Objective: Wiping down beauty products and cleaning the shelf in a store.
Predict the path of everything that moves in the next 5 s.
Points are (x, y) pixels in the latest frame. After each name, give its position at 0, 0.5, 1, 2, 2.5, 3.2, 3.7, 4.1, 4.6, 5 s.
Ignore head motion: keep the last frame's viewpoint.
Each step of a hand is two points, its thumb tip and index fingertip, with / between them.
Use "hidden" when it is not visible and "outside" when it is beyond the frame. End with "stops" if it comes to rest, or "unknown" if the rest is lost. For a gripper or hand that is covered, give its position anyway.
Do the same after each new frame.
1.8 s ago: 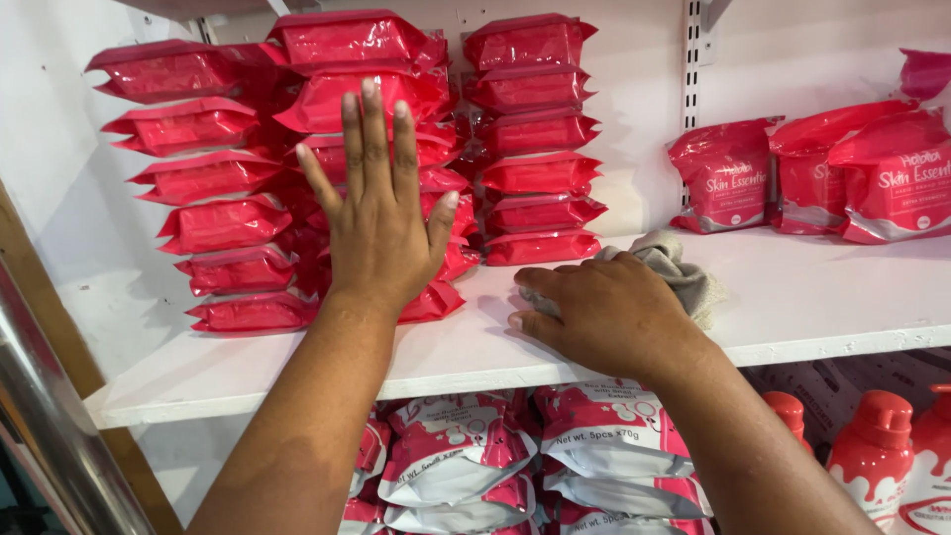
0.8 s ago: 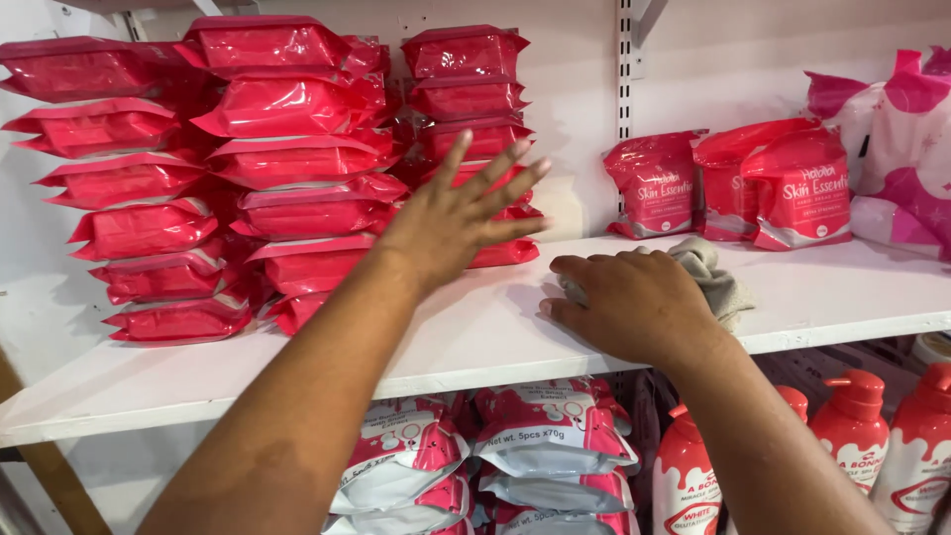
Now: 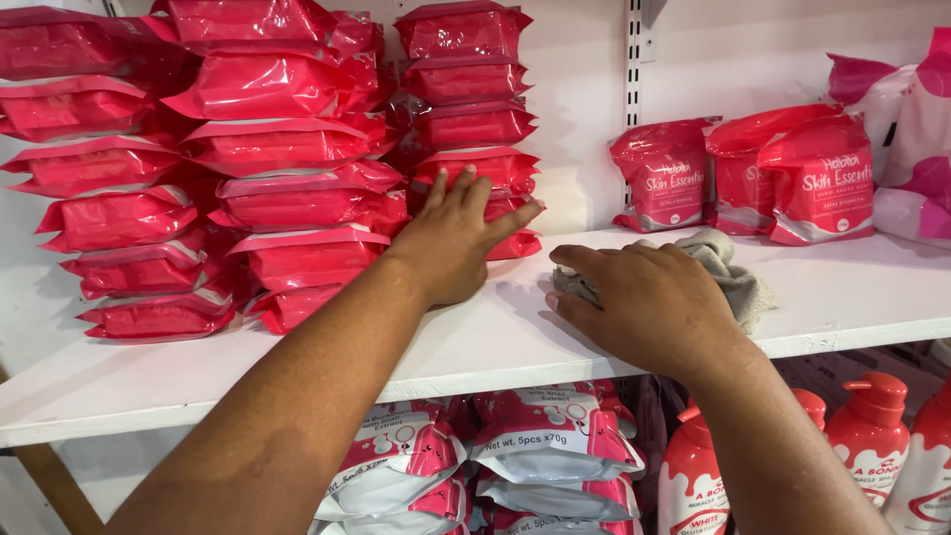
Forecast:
grey cleaning cloth: (713, 276) (700, 276) (693, 276) (772, 274) (787, 272) (895, 252) outside outside outside outside
red Habibi soap pouch: (663, 175) (663, 175) (663, 175) (663, 175) (668, 178) (680, 201) outside outside (845, 469) (827, 497)
left hand: (480, 254)/(540, 197) (506, 196)/(529, 93) (484, 146)/(450, 36) (531, 186)/(566, 141) (639, 200)/(626, 129) (620, 234)/(583, 210) (906, 249)/(781, 160) outside/(867, 421) (766, 501)/(818, 504) (792, 524)/(794, 501)
right hand: (556, 303)/(557, 254) (551, 302)/(553, 254) (543, 301)/(549, 250) (763, 284)/(759, 252) (775, 281)/(770, 242) (813, 239)/(835, 205) outside outside outside outside

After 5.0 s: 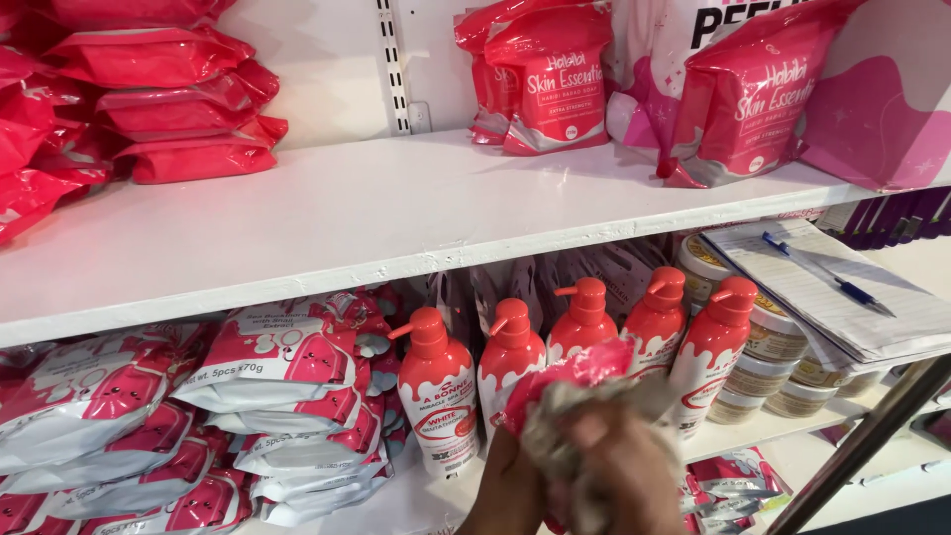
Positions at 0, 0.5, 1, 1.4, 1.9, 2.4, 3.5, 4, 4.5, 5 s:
grey cleaning cloth: (594, 431) (615, 420) (637, 413) (641, 446) (667, 442) (754, 431) (603, 436) (648, 426) (706, 419) (661, 416)
red Habibi soap pouch: (565, 389) (552, 384) (538, 385) (555, 387) (589, 373) (557, 389) (552, 391) (533, 390) (641, 374) (566, 286)
left hand: (535, 415)/(551, 394) (495, 388)/(541, 369) (442, 346)/(511, 330) (461, 333)/(514, 325) (602, 428)/(566, 358) (524, 394)/(539, 365) (555, 422)/(563, 386) (519, 421)/(507, 370) (731, 461)/(663, 351) (578, 388)/(471, 284)
right hand: (565, 453)/(593, 412) (550, 449)/(559, 434) (628, 384)/(640, 325) (623, 446)/(617, 354) (660, 451)/(728, 389) (775, 441)/(818, 391) (590, 469)/(625, 396) (655, 443)/(700, 382) (666, 444)/(668, 354) (637, 348)/(625, 274)

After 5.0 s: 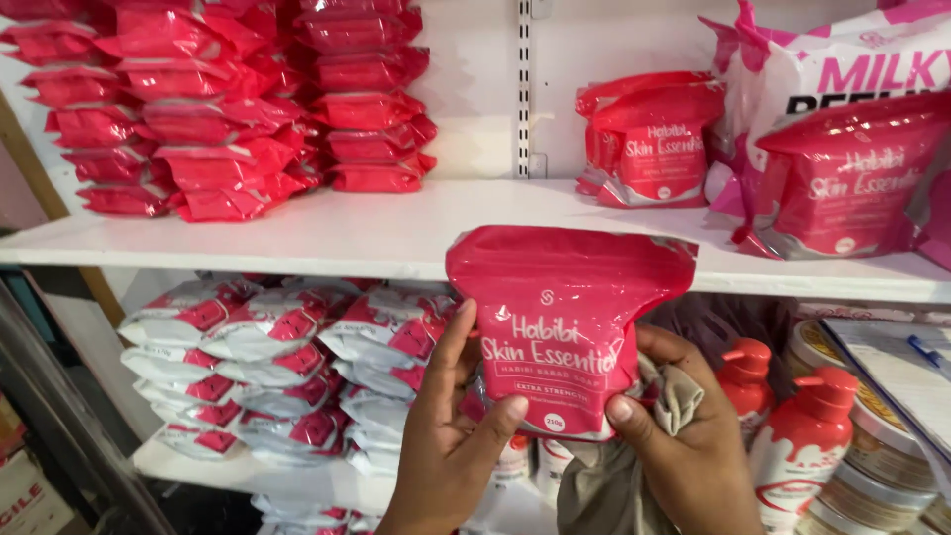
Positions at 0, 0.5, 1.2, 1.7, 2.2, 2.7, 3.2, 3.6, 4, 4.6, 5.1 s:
grey cleaning cloth: (624, 468) (461, 263) (404, 324) (409, 317) (391, 319) (393, 330) (424, 340) (624, 376) outside (791, 332) (606, 390)
red Habibi soap pouch: (562, 330) (366, 183) (349, 210) (357, 209) (345, 208) (346, 208) (326, 204) stops
red Habibi soap pouch: (847, 181) (847, 181) (847, 181) (847, 181) (847, 181) (847, 181) (847, 181) (847, 181) (846, 188) (679, 282) (525, 371)
left hand: (524, 401)/(470, 306) (370, 263)/(317, 161) (341, 228)/(336, 191) (332, 219)/(332, 187) (336, 230)/(332, 222) (326, 224)/(332, 221) (385, 212)/(384, 208) (623, 230)/(619, 213) (846, 227)/(761, 166) (676, 332)/(665, 276) (499, 398)/(533, 370)
right hand: (611, 398)/(628, 335) (428, 231)/(484, 178) (356, 249)/(364, 194) (356, 242)/(367, 190) (359, 242)/(357, 188) (344, 249)/(358, 199) (398, 340)/(405, 253) (664, 357)/(639, 272) (941, 351)/outside (671, 398)/(761, 317) (538, 423)/(574, 361)

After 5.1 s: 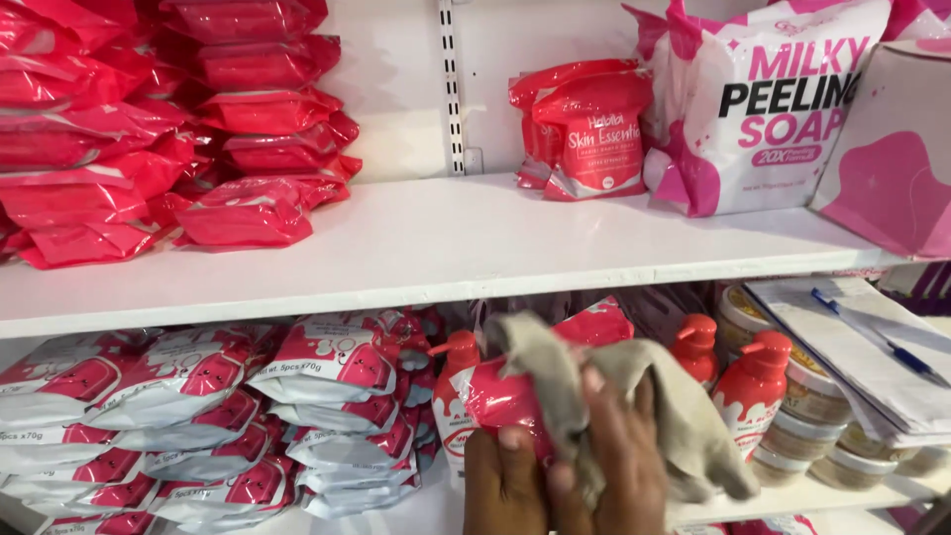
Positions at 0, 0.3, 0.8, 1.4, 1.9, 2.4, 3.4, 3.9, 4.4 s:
grey cleaning cloth: (639, 401) (575, 413) (559, 407) (585, 528) (596, 482) (562, 452) (601, 530) (624, 483) (564, 421)
red Habibi soap pouch: (528, 386) (498, 416) (499, 442) (578, 406) (531, 391) (520, 408) (567, 410) (511, 411) (504, 418)
left hand: (509, 424)/(531, 381) (473, 434)/(508, 392) (436, 432)/(490, 409) (481, 417)/(491, 411) (504, 461)/(531, 401) (483, 454)/(528, 415) (495, 453)/(489, 393) (460, 441)/(470, 395) (456, 442)/(478, 413)
right hand: (566, 449)/(599, 375) (532, 468)/(565, 388) (533, 485)/(581, 398) (597, 492)/(657, 418) (569, 508)/(588, 434) (531, 519)/(556, 420) (608, 486)/(619, 416) (632, 463)/(633, 417) (531, 463)/(551, 396)

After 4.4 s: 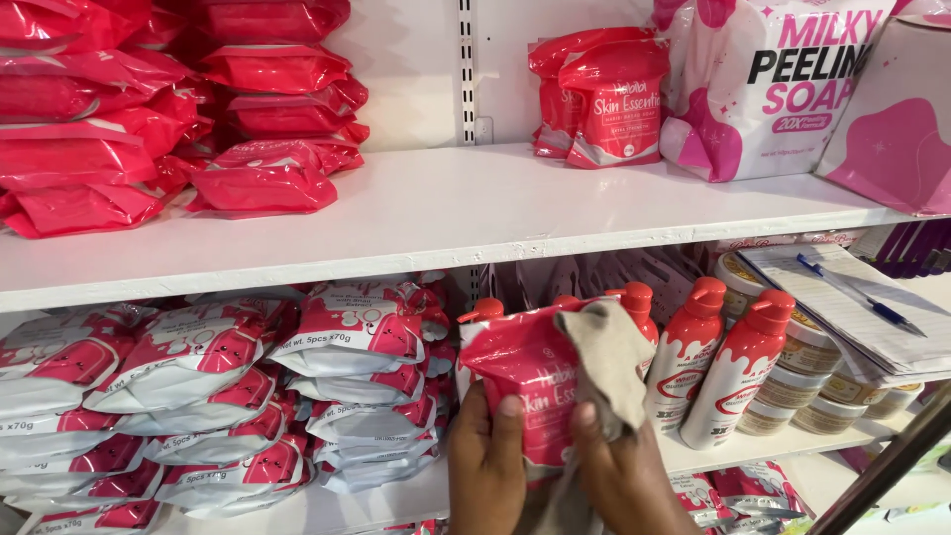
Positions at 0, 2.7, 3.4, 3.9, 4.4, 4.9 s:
grey cleaning cloth: (606, 372) (687, 383) (427, 293) (407, 290) (381, 291) (533, 314)
red Habibi soap pouch: (528, 379) (599, 355) (264, 58) (286, 131) (293, 131) (318, 145)
left hand: (505, 396)/(516, 371) (629, 409)/(560, 335) (276, 188)/(239, 61) (278, 159)/(260, 96) (298, 187)/(265, 82) (340, 146)/(292, 71)
right hand: (579, 410)/(589, 351) (640, 416)/(671, 394) (418, 175)/(427, 119) (347, 176)/(348, 135) (309, 185)/(362, 104) (471, 220)/(487, 187)

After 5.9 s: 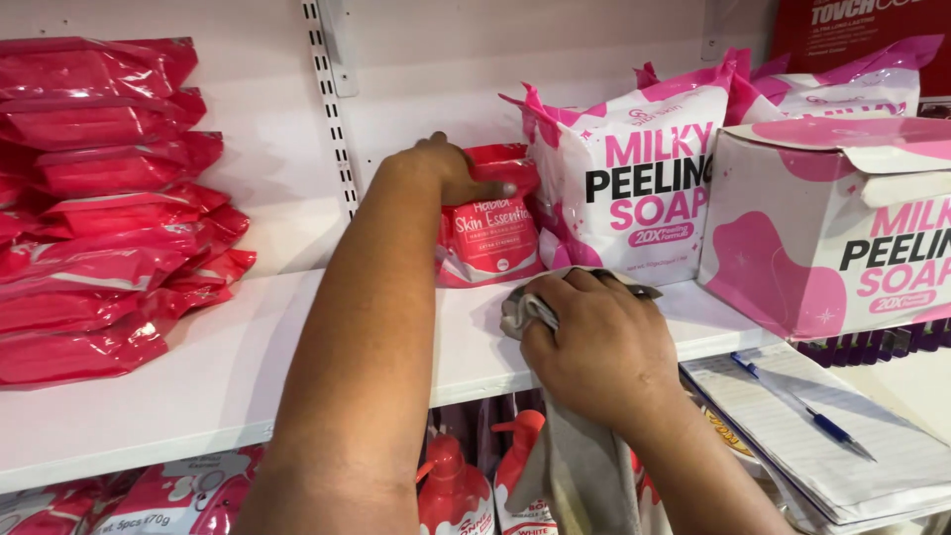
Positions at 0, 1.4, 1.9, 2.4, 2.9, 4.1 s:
grey cleaning cloth: (580, 394) (568, 402) (560, 404) (567, 413) (563, 428) (652, 475)
red Habibi soap pouch: (490, 226) (490, 226) (485, 239) (488, 243) (469, 276) (545, 281)
red Habibi soap pouch: (483, 166) (483, 183) (455, 216) (458, 221) (427, 259) (476, 260)
left hand: (511, 189)/(461, 170) (489, 194)/(483, 174) (515, 229)/(486, 188) (512, 233)/(483, 201) (484, 267)/(493, 187) (438, 167)/(412, 141)
right hand: (540, 325)/(542, 292) (529, 335)/(537, 290) (527, 337)/(535, 291) (531, 336)/(537, 295) (588, 315)/(582, 282) (709, 329)/(759, 280)

